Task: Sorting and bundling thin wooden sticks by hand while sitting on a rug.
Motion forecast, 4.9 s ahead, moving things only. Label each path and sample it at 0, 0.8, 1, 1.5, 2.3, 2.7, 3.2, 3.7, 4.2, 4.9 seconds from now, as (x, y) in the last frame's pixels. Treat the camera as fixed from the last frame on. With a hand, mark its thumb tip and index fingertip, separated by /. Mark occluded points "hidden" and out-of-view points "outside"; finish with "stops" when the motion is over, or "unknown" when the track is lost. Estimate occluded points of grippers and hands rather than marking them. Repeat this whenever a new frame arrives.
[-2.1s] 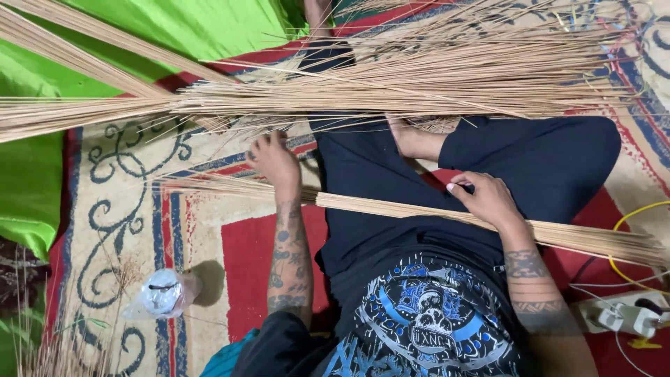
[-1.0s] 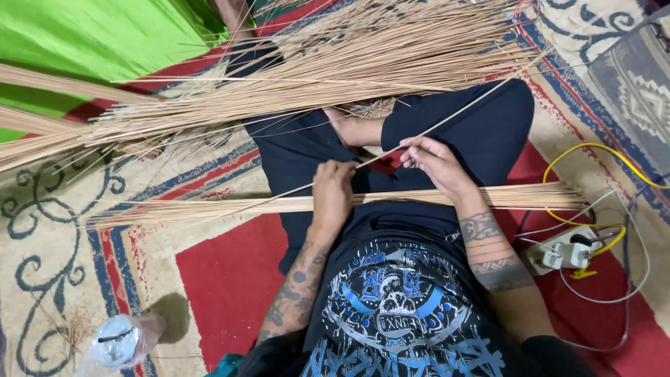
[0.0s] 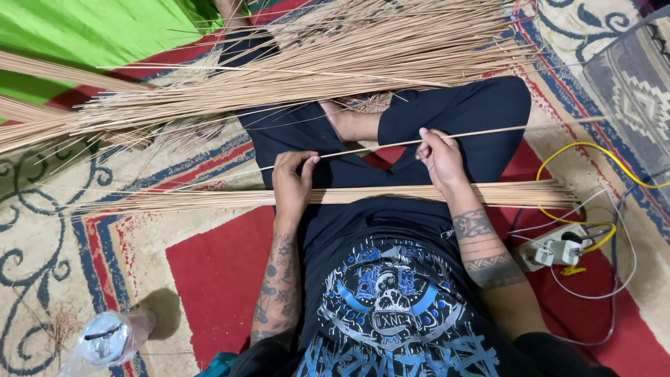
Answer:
thin wooden stick: (372, 148) (349, 141) (339, 149) (340, 146) (347, 148) (353, 130) (359, 125) (346, 170) hidden hidden
left hand: (318, 158)/(317, 157) (268, 163)/(268, 162) (259, 164)/(258, 163) (221, 154)/(198, 150) (211, 157)/(205, 153) (208, 165)/(207, 161) (348, 132)/(349, 113) (316, 177)/(319, 175) (334, 146)/(332, 137) (314, 113)/(309, 109)
right hand: (422, 129)/(424, 147) (465, 117)/(511, 99) (450, 135)/(449, 123) (427, 146)/(428, 141) (430, 145)/(427, 143) (439, 165)/(424, 160) (442, 150)/(434, 142) (436, 167)/(431, 167) (387, 158)/(381, 149) (391, 165)/(384, 156)

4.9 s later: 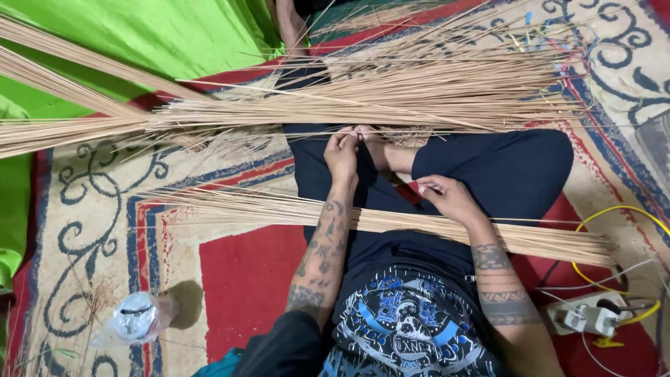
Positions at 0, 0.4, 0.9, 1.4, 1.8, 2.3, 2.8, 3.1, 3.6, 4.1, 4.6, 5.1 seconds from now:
small bundle of thin sticks: (377, 221) (377, 221) (377, 221) (377, 221) (377, 221) (377, 221) (377, 221) (377, 221) (377, 221) (377, 221) (377, 221) (362, 221)
thin wooden stick: (330, 133) (234, 182) (395, 160) (426, 157) (436, 158) (409, 157) (405, 174) (407, 180) (369, 164) (380, 178) (365, 193) hidden
left hand: (355, 134)/(351, 130) (295, 155)/(291, 153) (348, 160)/(350, 155) (335, 158)/(346, 156) (334, 159)/(342, 156) (326, 158)/(327, 155) (376, 176)/(377, 192) (386, 187)/(386, 179) (379, 167)/(383, 167) (386, 181)/(390, 182) (380, 197)/(380, 197) (375, 226)/(377, 213)
right hand: (423, 192)/(418, 183) (473, 162)/(464, 155) (471, 158)/(462, 155) (509, 147)/(503, 152) (504, 151)/(499, 154) (507, 151)/(501, 153) (437, 171)/(426, 167) (430, 174)/(419, 171) (424, 180)/(431, 166) (425, 182)/(420, 181) (417, 194)/(415, 199) (415, 220)/(414, 213)

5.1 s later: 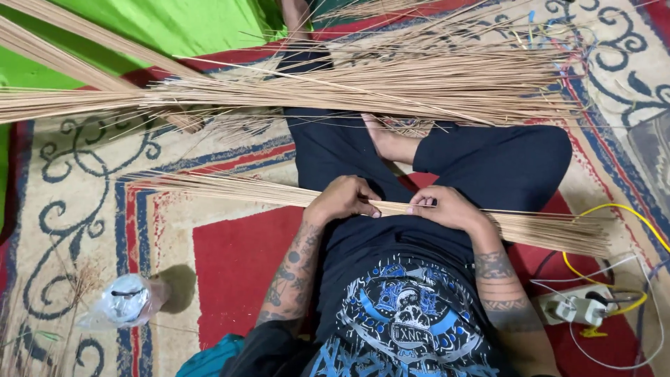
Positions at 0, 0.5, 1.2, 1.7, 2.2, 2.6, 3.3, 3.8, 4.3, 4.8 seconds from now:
small bundle of thin sticks: (372, 207) (377, 194) (374, 193) (387, 188) stops
thin wooden stick: hidden hidden hidden hidden (362, 111) (387, 143) (408, 149) (417, 141) (417, 150) (397, 151)
left hand: (377, 217)/(378, 204) (375, 207)/(374, 193) (382, 158)/(381, 145) (358, 105)/(358, 115) (337, 110)/(339, 106) (346, 131)/(349, 127) (279, 146)/(284, 138) (234, 150)/(235, 141) (251, 146)/(253, 143) (277, 144)/(276, 135)
right hand: (415, 213)/(414, 207) (409, 210)/(408, 200) (409, 196)/(407, 183) (408, 200)/(405, 188) (409, 196)/(405, 184) (424, 173)/(431, 149) (542, 141)/(528, 144) (557, 146)/(553, 142) (536, 142)/(532, 136) (500, 144)/(497, 141)

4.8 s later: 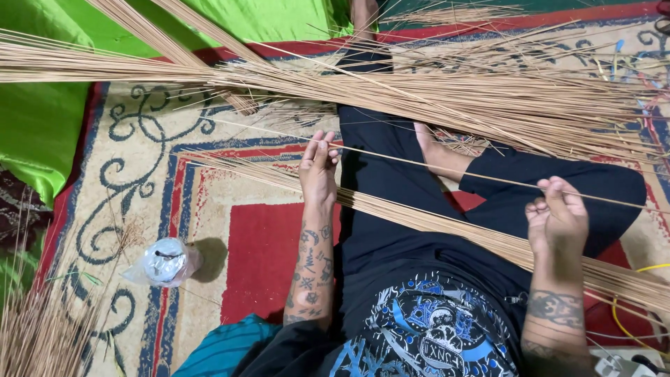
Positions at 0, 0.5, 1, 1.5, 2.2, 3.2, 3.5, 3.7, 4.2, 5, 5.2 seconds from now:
small bundle of thin sticks: (429, 222) (429, 222) (429, 222) (429, 222) (429, 222) (420, 220) (411, 215) stops
thin wooden stick: (440, 169) (448, 169) (424, 165) (431, 163) (414, 185) (411, 218) (417, 216) stops
left hand: (321, 143)/(320, 133) (318, 142)/(320, 140) (371, 150)/(369, 149) (335, 141)/(341, 147) (352, 151)/(343, 149) (435, 211)/(427, 206) (425, 125)/(411, 129) (425, 119)/(414, 124) (428, 121)/(420, 127) (430, 128)/(432, 130) (421, 126)/(419, 125)
right hand: (558, 183)/(554, 179) (597, 186)/(586, 182) (630, 182)/(602, 178) (660, 190)/(640, 203) (517, 192)/(526, 187) (474, 216)/(470, 221) (471, 210)/(465, 208) (471, 184)/(464, 182) (456, 144)/(450, 142) (461, 137)/(455, 144) (459, 133)/(459, 130)

